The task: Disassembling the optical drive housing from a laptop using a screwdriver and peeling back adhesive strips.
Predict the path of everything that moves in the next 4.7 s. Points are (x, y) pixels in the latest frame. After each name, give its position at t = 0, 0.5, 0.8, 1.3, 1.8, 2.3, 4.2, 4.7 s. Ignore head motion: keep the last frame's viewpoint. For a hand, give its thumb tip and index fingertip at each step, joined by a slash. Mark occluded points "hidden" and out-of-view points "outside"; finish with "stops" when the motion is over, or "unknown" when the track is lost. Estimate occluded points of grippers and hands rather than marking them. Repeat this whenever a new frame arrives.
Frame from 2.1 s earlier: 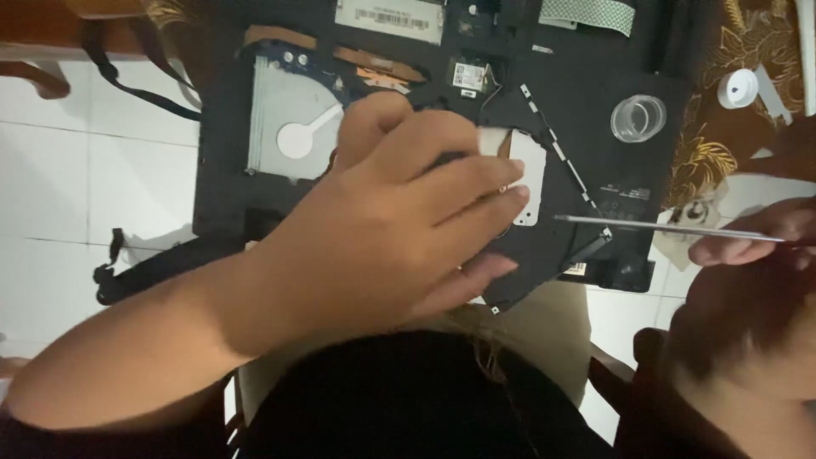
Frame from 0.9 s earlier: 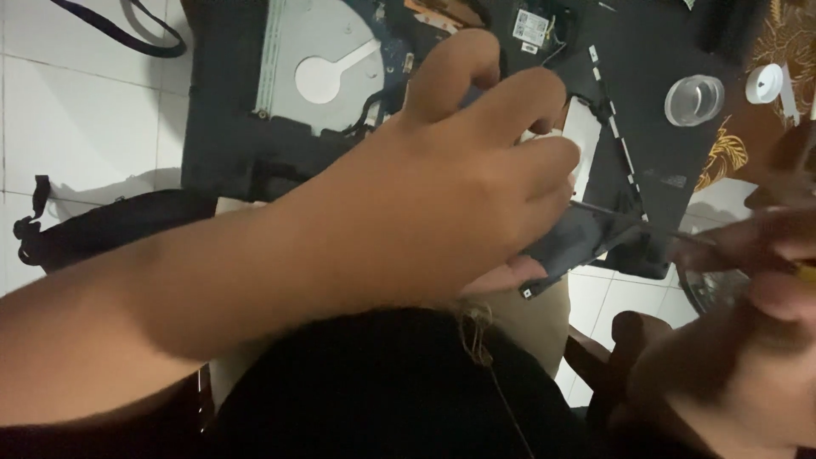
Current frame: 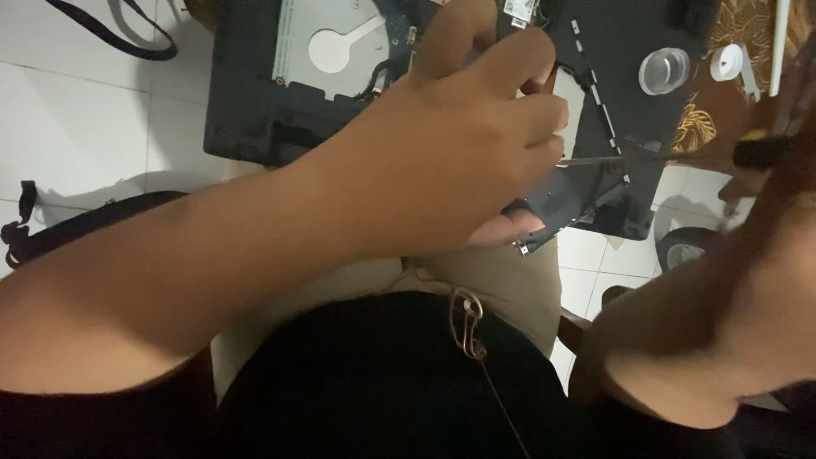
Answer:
long screwdriver with yellow and black handle: (695, 156) (701, 154) (708, 154) (708, 143) hidden hidden (674, 126) (689, 144)
black and silver optical drive: (542, 159) (542, 163) (538, 162) (543, 160) (559, 194) (565, 197) (546, 170) (547, 171)
left hand: (539, 218)/(512, 142) (538, 216)/(517, 136) (535, 215)/(511, 141) (541, 208)/(523, 146) (596, 165)/(558, 166) (550, 113)/(536, 136) (509, 137)/(543, 143) (529, 152)/(515, 153)
right hand: outside/(775, 188) (774, 143)/(758, 126) (715, 193)/(718, 189) outside/(793, 145) outside/(721, 152) (749, 144)/(749, 116) (802, 85)/(744, 158) outside/(743, 112)

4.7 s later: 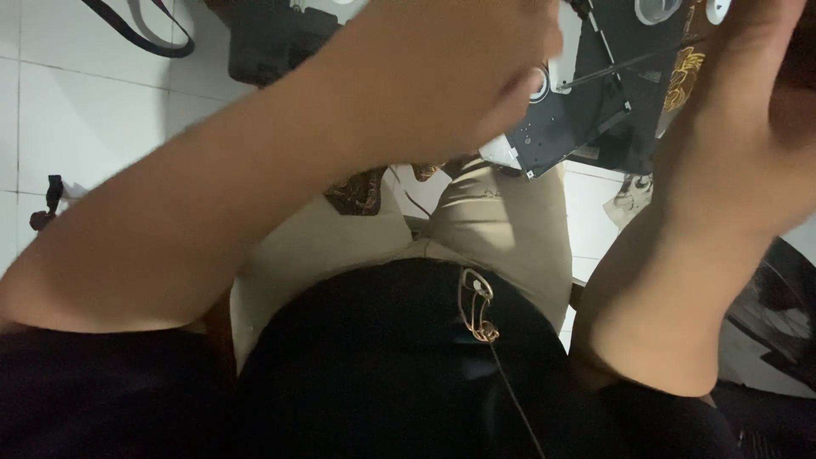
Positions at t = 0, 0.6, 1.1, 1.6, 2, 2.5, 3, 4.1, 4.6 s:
long screwdriver with yellow and black handle: (676, 46) (641, 32) (725, 40) (714, 85) (722, 74) (726, 87) (731, 98) (722, 110) (714, 121)
black and silver optical drive: (542, 92) (551, 87) (558, 80) (555, 69) (553, 78) (563, 58) stops
left hand: (524, 72)/(511, 78) (533, 78)/(517, 70) (523, 61)/(524, 62) (503, 34)/(506, 72) (537, 46)/(534, 50) (585, 57)/(553, 50) (574, 15)/(534, 38) outside/(498, 56) (564, 17)/(507, 51)
right hand: outside/(727, 11) outside/(694, 55) outside/(775, 1) (705, 82)/(711, 110) (715, 78)/(730, 99) (778, 116)/(758, 110) outside/(757, 133) (796, 141)/(754, 123) (803, 149)/(742, 134)

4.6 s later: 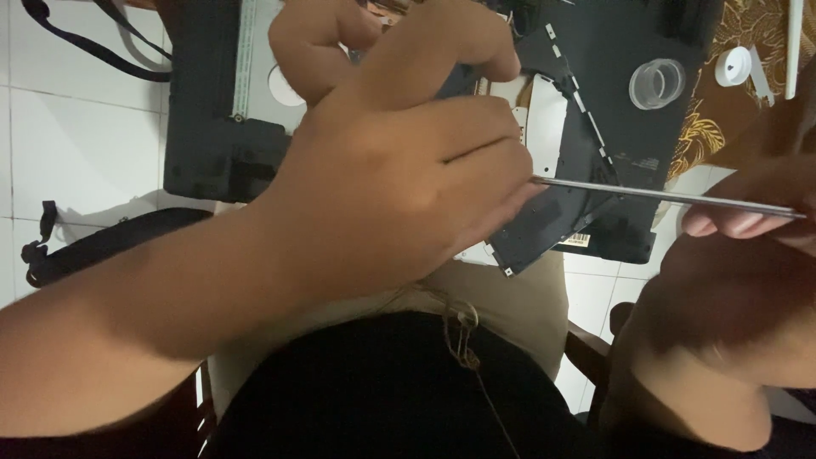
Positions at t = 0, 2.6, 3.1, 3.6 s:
long screwdriver with yellow and black handle: (720, 203) hidden hidden (710, 179)
black and silver optical drive: (535, 185) (513, 180) (521, 179) (520, 178)
left hand: (535, 136)/(469, 170) (475, 155)/(475, 138) (493, 182)/(479, 156) (507, 196)/(490, 151)

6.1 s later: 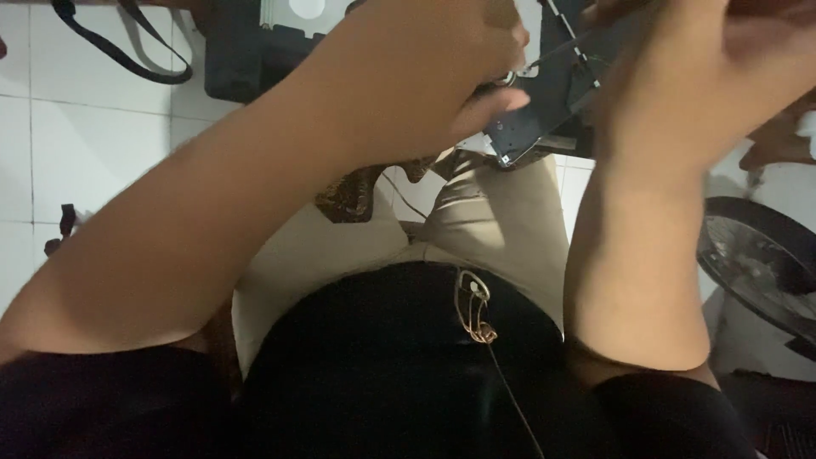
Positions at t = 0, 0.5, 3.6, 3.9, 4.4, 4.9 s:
long screwdriver with yellow and black handle: (599, 31) (632, 9) (596, 49) hidden hidden hidden
left hand: (517, 97)/(494, 71) (505, 108)/(483, 85) (516, 154)/(527, 79) (519, 146)/(525, 75) (521, 137)/(533, 54) (521, 118)/(524, 20)
right hand: outside/(632, 10) outside/(671, 25) outside/(734, 41) (791, 52)/(790, 29) (556, 66)/(558, 8) (560, 69)/(550, 44)

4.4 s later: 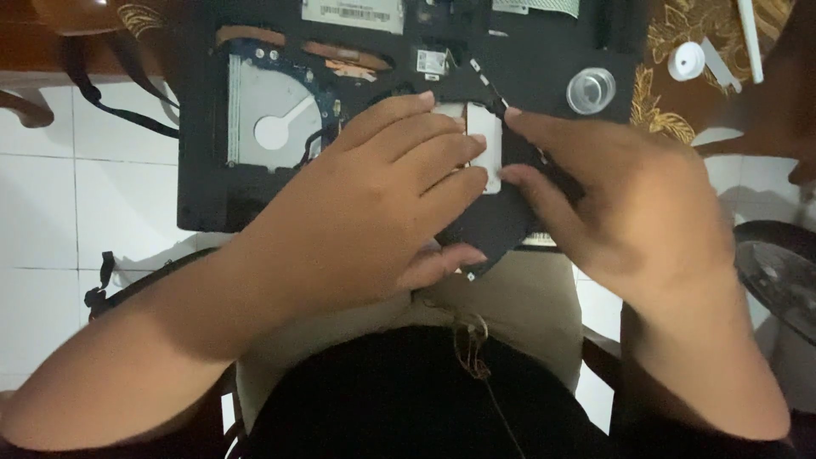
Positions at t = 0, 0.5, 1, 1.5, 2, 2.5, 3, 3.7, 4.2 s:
black and silver optical drive: (485, 191) (476, 189) (475, 187) (471, 191) (459, 203) (473, 205) (492, 179) (492, 173) (493, 168)
left hand: (478, 258)/(481, 182) (479, 235)/(471, 145) (468, 227)/(467, 150) (453, 165)/(445, 159) (420, 126)/(411, 149) (395, 127)/(413, 139) (413, 235)/(382, 224) (357, 212)/(409, 211) (430, 263)/(444, 136)
right hand: (517, 176)/(515, 118) (526, 170)/(513, 145) (528, 162)/(527, 100) (509, 114)/(512, 90) (478, 120)/(479, 113) (510, 170)/(510, 150) (495, 227)/(492, 177) (483, 240)/(449, 200) (473, 279)/(464, 211)

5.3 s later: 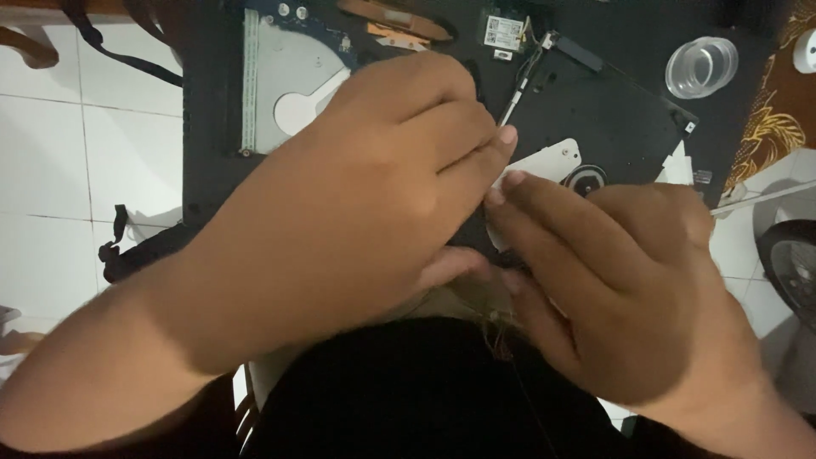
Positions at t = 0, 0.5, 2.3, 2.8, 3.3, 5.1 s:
long screwdriver with yellow and black handle: (778, 193) (778, 193) hidden (812, 147) (797, 146) hidden
black and silver optical drive: (571, 179) (574, 178) (555, 185) (550, 195) stops
left hand: (477, 272)/(487, 142) (474, 282)/(504, 135) (494, 291)/(497, 186) (516, 287)/(451, 207) (520, 286)/(454, 211) (480, 278)/(476, 170)
right hand: (512, 271)/(496, 205) (527, 292)/(499, 227) unknown

